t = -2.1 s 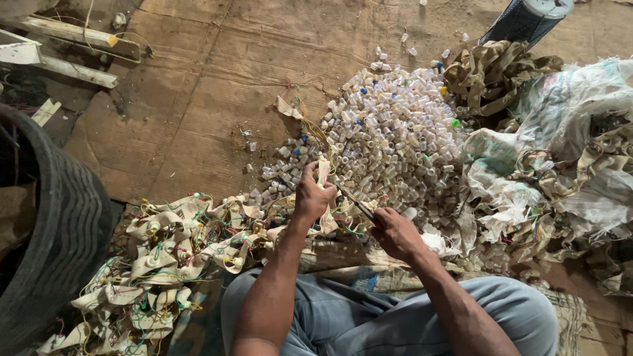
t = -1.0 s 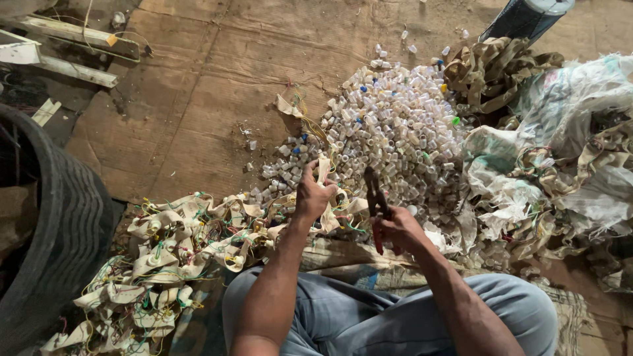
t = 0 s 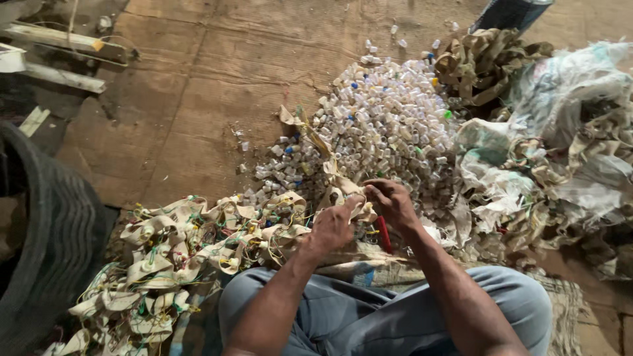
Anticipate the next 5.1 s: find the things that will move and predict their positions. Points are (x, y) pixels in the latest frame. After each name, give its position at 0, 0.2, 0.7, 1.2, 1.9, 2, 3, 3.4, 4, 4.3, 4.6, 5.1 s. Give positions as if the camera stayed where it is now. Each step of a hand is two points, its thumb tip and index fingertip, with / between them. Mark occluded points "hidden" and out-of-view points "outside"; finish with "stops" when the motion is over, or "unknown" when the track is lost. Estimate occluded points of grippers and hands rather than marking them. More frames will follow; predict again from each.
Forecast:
red-handled cutting pliers: (381, 222) (381, 222) (381, 222) (381, 215) (388, 191) (380, 196) (352, 214) (354, 212) (351, 215) (364, 200) (367, 197) (387, 231)
long beige fabric strip with coloured wires and bulb sockets: (348, 190) (340, 189) (333, 187) (321, 182) (316, 182) (316, 182) (312, 178) (313, 177) (313, 178) (305, 174) (312, 175) (350, 191)
left hand: (354, 221)/(358, 193) (353, 202)/(339, 183) (343, 197)/(342, 178) (341, 187)/(337, 184) (334, 185)/(332, 184) (334, 184)/(332, 183) (330, 183)/(326, 178) (332, 186)/(328, 178) (328, 181)/(327, 179) (320, 182)/(320, 179) (324, 189)/(330, 182) (357, 213)/(350, 223)
right hand: (368, 187)/(364, 182) (365, 196)/(359, 188) (362, 197)/(356, 188) (385, 211)/(393, 209) (385, 207)/(387, 205) (382, 211)/(383, 209) (362, 238)/(362, 226) (366, 233)/(365, 218) (350, 225)/(355, 235) (363, 215)/(365, 217) (369, 211)/(369, 212) (362, 195)/(366, 178)

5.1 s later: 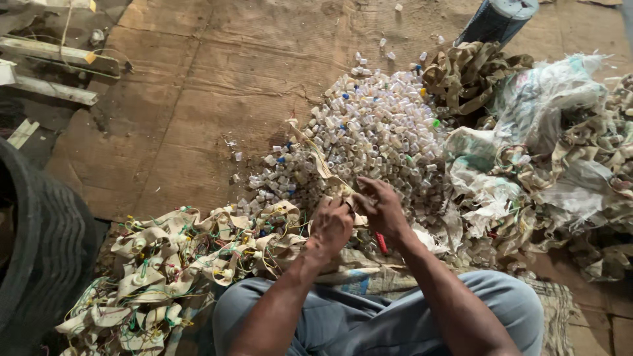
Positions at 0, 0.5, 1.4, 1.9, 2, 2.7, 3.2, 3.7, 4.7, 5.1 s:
red-handled cutting pliers: (379, 235) (379, 235) (379, 235) (375, 213) (372, 213) (355, 203) (347, 220) (338, 220) stops
long beige fabric strip with coloured wires and bulb sockets: (343, 194) (345, 190) (326, 194) (315, 186) (316, 184) (315, 184) (309, 184) (310, 186) (316, 188) (317, 186)
left hand: (350, 215)/(344, 225) (344, 206)/(338, 204) (337, 201)/(323, 189) (327, 192)/(314, 182) (329, 190)/(316, 180) (323, 187)/(317, 178) (319, 189)/(308, 179) (321, 191)/(311, 179) stops
right hand: (355, 198)/(359, 180) (361, 191)/(356, 191) (352, 194)/(346, 196) (369, 223)/(378, 212) (371, 222)/(381, 217) (367, 219)/(361, 215) (369, 241)/(365, 230) (364, 241)/(361, 229) (362, 229)/(368, 226) (364, 232)/(367, 224)

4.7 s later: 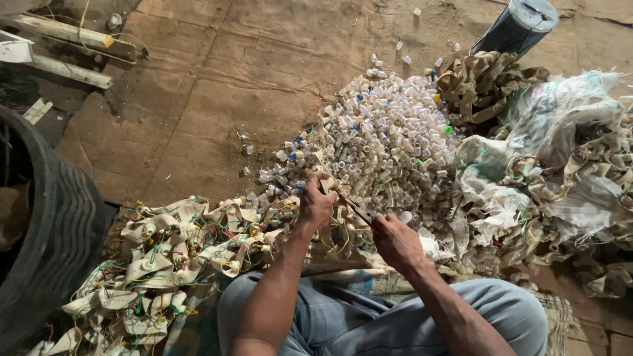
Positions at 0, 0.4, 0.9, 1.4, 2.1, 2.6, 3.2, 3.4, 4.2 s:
red-handled cutting pliers: (362, 213) (363, 213) (366, 217) (377, 207) (396, 222) stops
long beige fabric strip with coloured wires and bulb sockets: (327, 184) (329, 182) (331, 182) (326, 182) (352, 182) (349, 190) (335, 187) (342, 192) (341, 191)
left hand: (333, 192)/(326, 177) (334, 192)/(328, 173) (333, 194)/(329, 175) (330, 191)/(325, 172) (357, 205)/(358, 205) (358, 196)/(345, 191) (343, 194)/(334, 182) (351, 196)/(355, 189) (354, 202)/(353, 198)
right hand: (372, 228)/(378, 226) (373, 231)/(377, 224) (367, 229)/(377, 230) (371, 220)/(375, 231) (378, 196)/(382, 185) (367, 204)/(361, 197) (384, 192)/(378, 188) (377, 195)/(371, 190) (367, 200)/(365, 188)

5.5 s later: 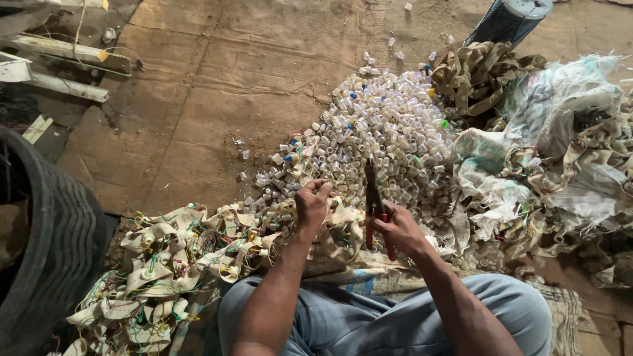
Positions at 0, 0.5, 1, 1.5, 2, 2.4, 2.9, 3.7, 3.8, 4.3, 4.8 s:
red-handled cutting pliers: (374, 203) (362, 212) (361, 210) (358, 214) (359, 211) (360, 211) (356, 212) (361, 215) (359, 214) (362, 216) (374, 206)
left hand: (329, 183)/(329, 185) (329, 183)/(332, 184) (332, 187)/(332, 182) (333, 188)/(335, 187) (332, 192)/(334, 186) (333, 188)/(333, 181) (332, 192)/(332, 187) (340, 206)/(334, 190) (335, 207)/(333, 191) (330, 201)/(330, 195) (323, 189)/(325, 185)
right hand: (371, 223)/(374, 221) (374, 229)/(370, 224) (375, 229)/(370, 221) (371, 232)/(368, 218) (377, 230)/(368, 219) (372, 222)/(372, 217) (357, 227)/(364, 237) (367, 229)/(371, 229) (368, 230)/(367, 227) (365, 230)/(363, 230) (369, 214)/(373, 227)

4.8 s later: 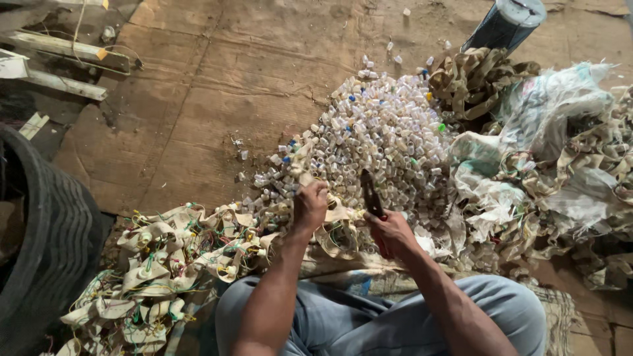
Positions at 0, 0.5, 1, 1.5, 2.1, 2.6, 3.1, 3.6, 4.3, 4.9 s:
red-handled cutting pliers: (373, 205) (376, 211) (398, 246) (398, 246) (398, 246) (398, 246) (398, 246) (398, 246) (398, 246) (389, 218)
long beige fabric strip with coloured wires and bulb sockets: (309, 181) (310, 180) (362, 203) (364, 222) (347, 242) (363, 205) (357, 203) (358, 198) (359, 197) (352, 195)
left hand: (322, 188)/(323, 184) (321, 192)/(325, 184) (362, 223)/(376, 223) (333, 238)/(321, 203) (170, 259)/(176, 234) (243, 293)/(225, 270) (351, 199)/(359, 196) (364, 205)/(358, 192) (361, 202)/(359, 194) (347, 190)/(348, 192)
right hand: (367, 213)/(371, 226) (372, 219)/(376, 226) (380, 194)/(369, 194) (441, 169)/(448, 161) (448, 172)/(456, 155) (407, 185)/(412, 158) (372, 217)/(360, 190) (368, 204)/(363, 201) (373, 211)/(370, 199) (384, 220)/(399, 210)

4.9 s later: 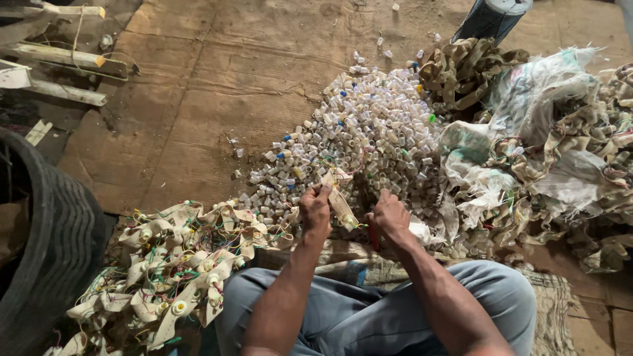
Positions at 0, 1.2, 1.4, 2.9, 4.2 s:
red-handled cutting pliers: (370, 210) (369, 178) (374, 173) (360, 182) (346, 220)
long beige fabric strip with coloured wires and bulb sockets: (333, 188) (341, 184) (339, 184) (339, 190) (316, 184)
left hand: (328, 183)/(330, 185) (343, 190)/(341, 189) (340, 189)/(338, 188) (351, 199)/(338, 180) (327, 186)/(311, 176)
right hand: (368, 212)/(383, 202) (358, 205)/(362, 187) (364, 206)/(367, 179) (363, 203)/(360, 195) (352, 251)/(347, 237)

